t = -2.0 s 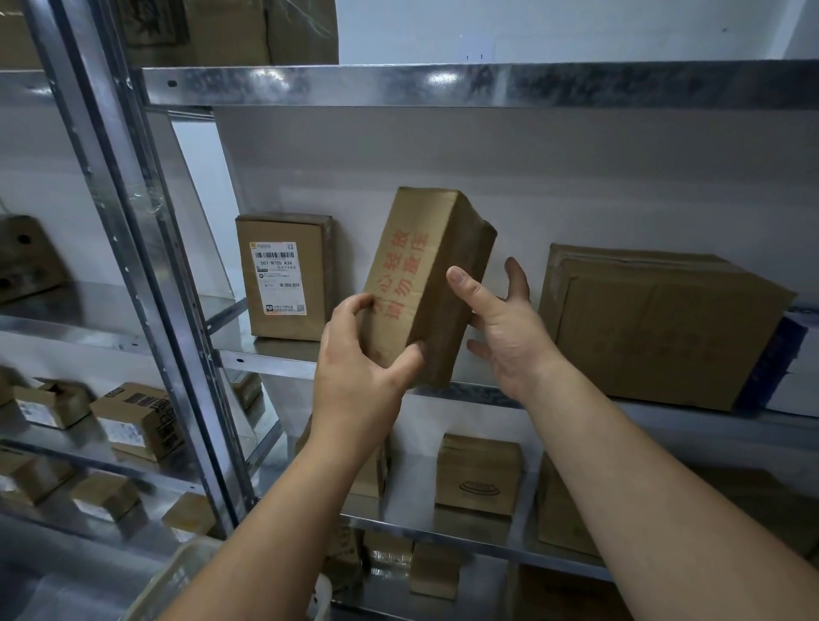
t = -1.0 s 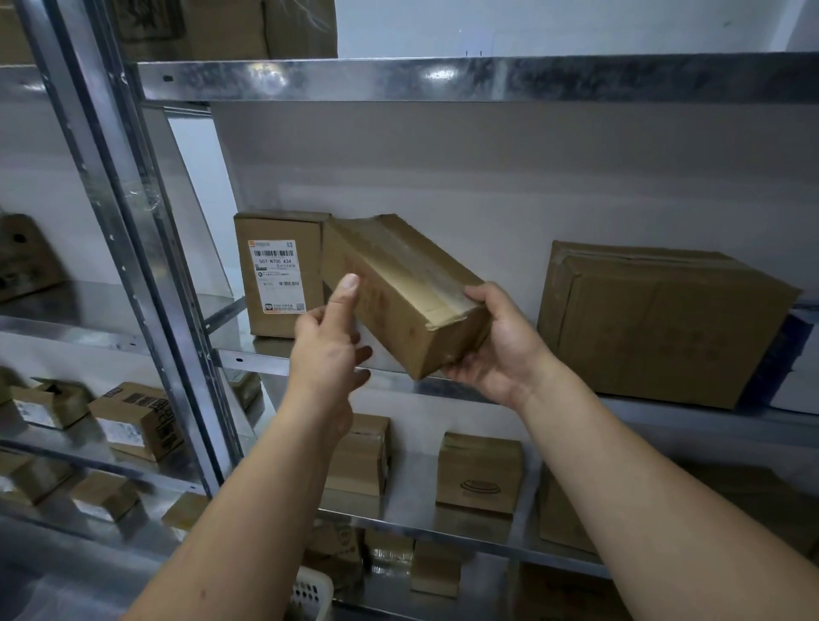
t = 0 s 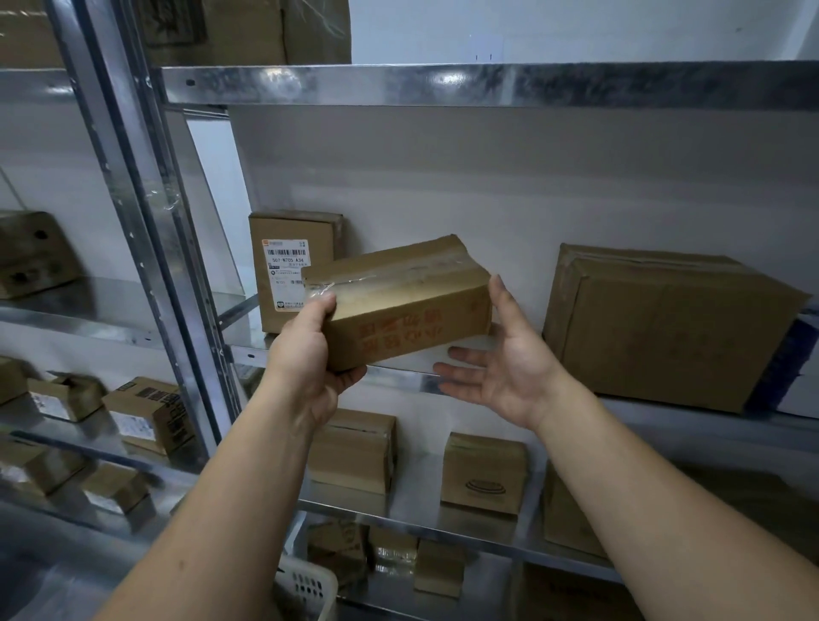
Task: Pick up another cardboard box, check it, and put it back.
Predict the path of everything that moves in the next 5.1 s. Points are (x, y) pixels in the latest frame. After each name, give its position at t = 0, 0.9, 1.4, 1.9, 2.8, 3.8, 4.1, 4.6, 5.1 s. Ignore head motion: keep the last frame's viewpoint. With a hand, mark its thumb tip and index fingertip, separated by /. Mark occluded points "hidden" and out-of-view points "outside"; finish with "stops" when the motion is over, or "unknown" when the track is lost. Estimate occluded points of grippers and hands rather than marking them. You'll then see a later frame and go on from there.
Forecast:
narrow cardboard box with yellow-edged label: (399, 302) (434, 312) (431, 318) (427, 311) (419, 297) (426, 300) (406, 291) (411, 299) (412, 300)
left hand: (332, 299)/(339, 307) (338, 300)/(343, 319) (376, 327)/(378, 339) (369, 347)/(373, 347) (384, 319)/(385, 310) (375, 359)/(359, 268) (340, 360)/(324, 273) (343, 360)/(330, 276) (344, 361)/(333, 276)
right hand: (485, 281)/(467, 306) (462, 298)/(448, 317) (461, 306)/(448, 325) (447, 325)/(449, 311) (444, 346)/(471, 261) (473, 326)/(503, 221) (472, 343)/(515, 243) (468, 338)/(487, 256) (469, 341)/(487, 264)

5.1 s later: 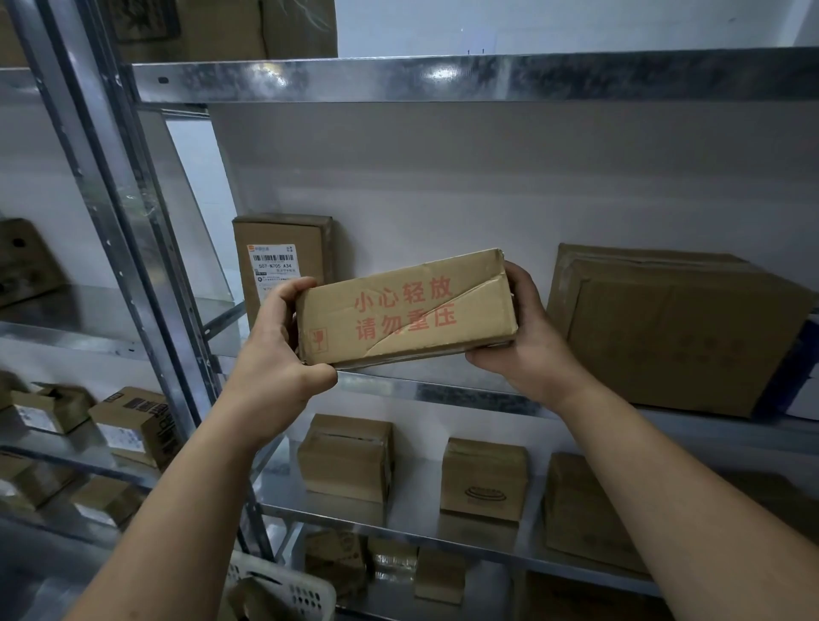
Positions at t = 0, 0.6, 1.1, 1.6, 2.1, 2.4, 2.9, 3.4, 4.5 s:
narrow cardboard box with yellow-edged label: (406, 309) (411, 314) (435, 312) (395, 310) (387, 317) (388, 302) (386, 273) (379, 280) (390, 276)
left hand: (334, 375)/(320, 285) (343, 380)/(319, 282) (417, 383)/(386, 257) (357, 371)/(340, 274) (325, 375)/(313, 292) (331, 336)/(272, 275) (401, 308)/(373, 300) (374, 284)/(367, 285) (359, 261)/(380, 267)
right hand: (466, 350)/(484, 269) (465, 352)/(489, 271) (464, 342)/(448, 261) (447, 360)/(466, 240) (453, 359)/(452, 277) (435, 364)/(455, 297) (398, 360)/(451, 298) (378, 336)/(419, 272) (387, 280)/(411, 263)

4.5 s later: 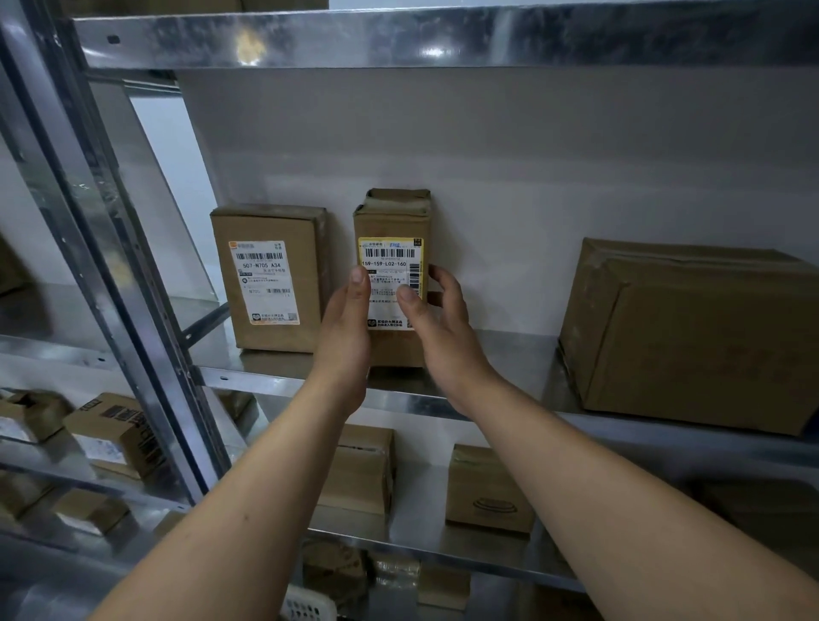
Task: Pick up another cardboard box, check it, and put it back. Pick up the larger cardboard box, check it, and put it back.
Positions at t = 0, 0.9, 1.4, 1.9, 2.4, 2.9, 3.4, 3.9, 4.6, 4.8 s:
larger taped cardboard box: (694, 334) (694, 334) (694, 334) (694, 334) (694, 334) (703, 339) (688, 314) (644, 336) (617, 349) (619, 350)
left hand: (360, 263)/(383, 267) (374, 288)/(372, 282) (391, 294)/(374, 278) (488, 314)/(456, 281) (670, 302)/(602, 277) (720, 303)/(672, 295) (651, 319)/(617, 270) (584, 348)/(582, 287) (571, 359)/(546, 308) (573, 360)/(590, 327)
right hand: (394, 286)/(419, 262) (423, 294)/(431, 285) (447, 297)/(450, 276) (555, 317)/(547, 302) outside outside outside outside (796, 378)/(812, 336) (806, 377)/(792, 347)

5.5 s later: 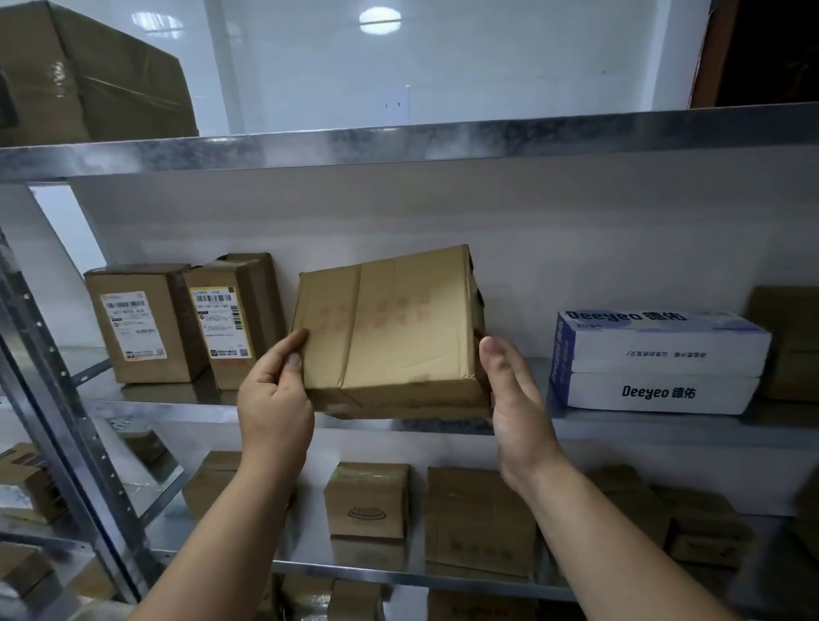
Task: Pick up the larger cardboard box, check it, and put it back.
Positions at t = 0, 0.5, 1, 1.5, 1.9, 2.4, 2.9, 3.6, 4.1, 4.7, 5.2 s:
larger taped cardboard box: (390, 333) (405, 316) (401, 373) (392, 383) (394, 373) (394, 354) (396, 325) (400, 339) (411, 308) (411, 324) (413, 358)
left hand: (289, 355)/(299, 330) (312, 367)/(317, 346) (328, 362)/(348, 363) (318, 361)/(352, 376) (320, 343)/(355, 355) (342, 324)/(368, 338) (352, 364)/(343, 320) (360, 396)/(336, 342) (339, 383)/(342, 324) (366, 359)/(363, 339) (370, 396)/(363, 363)
right hand: (489, 338)/(475, 329) (444, 353)/(493, 304) (406, 400)/(449, 339) (418, 379)/(432, 356) (456, 327)/(442, 344) (435, 367)/(430, 352) (437, 392)/(449, 343) (430, 343)/(442, 331) (463, 323)/(458, 313) (447, 367)/(468, 311) (448, 397)/(468, 340)

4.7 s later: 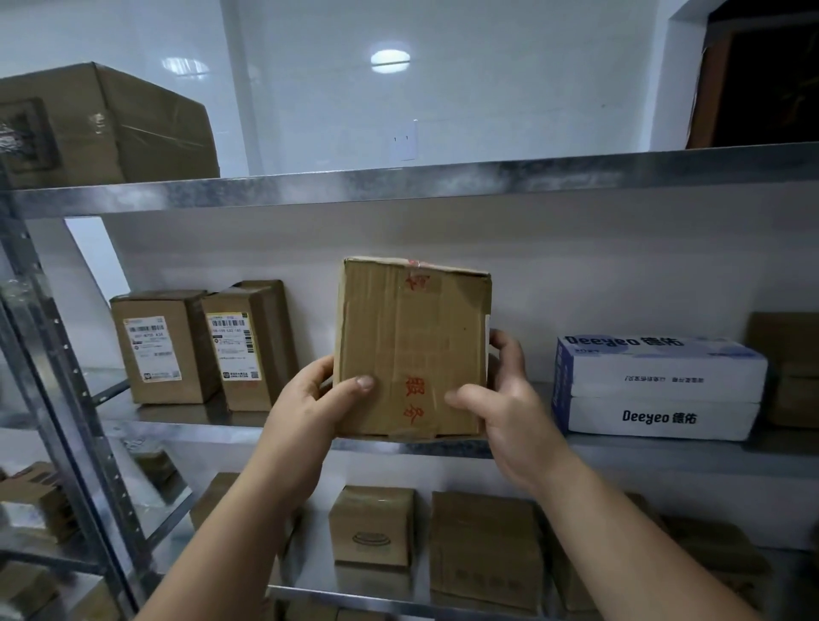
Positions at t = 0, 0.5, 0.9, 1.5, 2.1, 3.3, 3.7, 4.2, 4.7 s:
larger taped cardboard box: (413, 348) (416, 381) (419, 386) (416, 377) (416, 340) (422, 368) (430, 378) (427, 386) (400, 346)
left hand: (368, 381)/(367, 362) (373, 417)/(367, 386) (371, 426)/(360, 379) (392, 483)/(358, 391) (369, 393)/(390, 368) (354, 314)/(352, 312) (363, 317)/(362, 316) (356, 321)/(358, 322) (328, 351)/(308, 323)
right hand: (445, 390)/(466, 336) (447, 419)/(466, 364) (446, 431)/(467, 375) (474, 364)/(466, 360) (443, 403)/(458, 347) (473, 365)/(502, 359) (480, 375)/(507, 373) (481, 368)/(503, 374) (477, 363)/(488, 358)

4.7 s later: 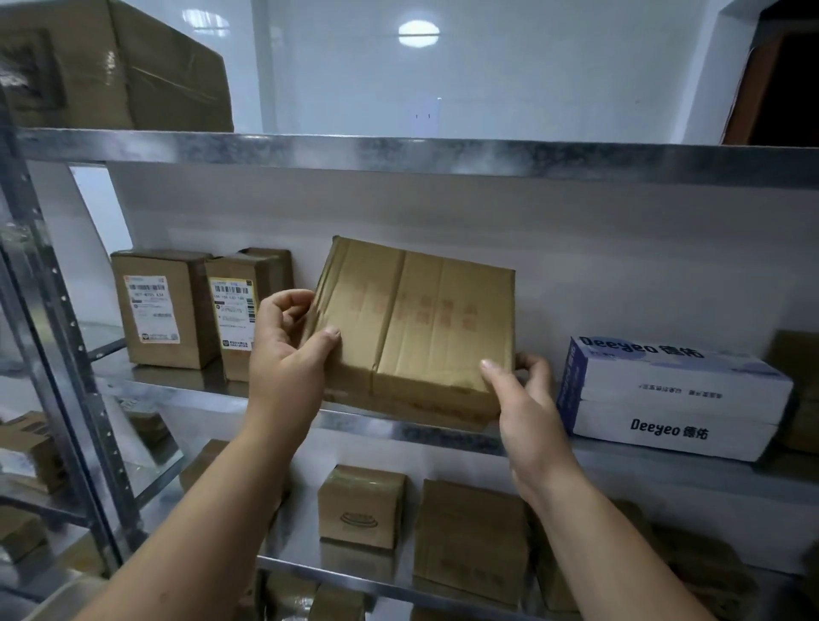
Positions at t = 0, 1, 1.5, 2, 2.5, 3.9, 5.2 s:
larger taped cardboard box: (411, 330) (417, 367) (415, 368) (415, 369) (425, 361) (403, 353) (405, 352)
left hand: (334, 328)/(315, 298) (344, 385)/(312, 331) (346, 381)/(318, 333) (345, 383)/(318, 334) (347, 358)/(320, 328) (320, 377)/(307, 366) (319, 391)/(307, 359)
right hand: (490, 356)/(501, 352) (479, 374)/(503, 370) (480, 373)/(507, 358) (481, 373)/(505, 359) (489, 354)/(509, 347) (487, 390)/(487, 360) (531, 342)/(497, 331)

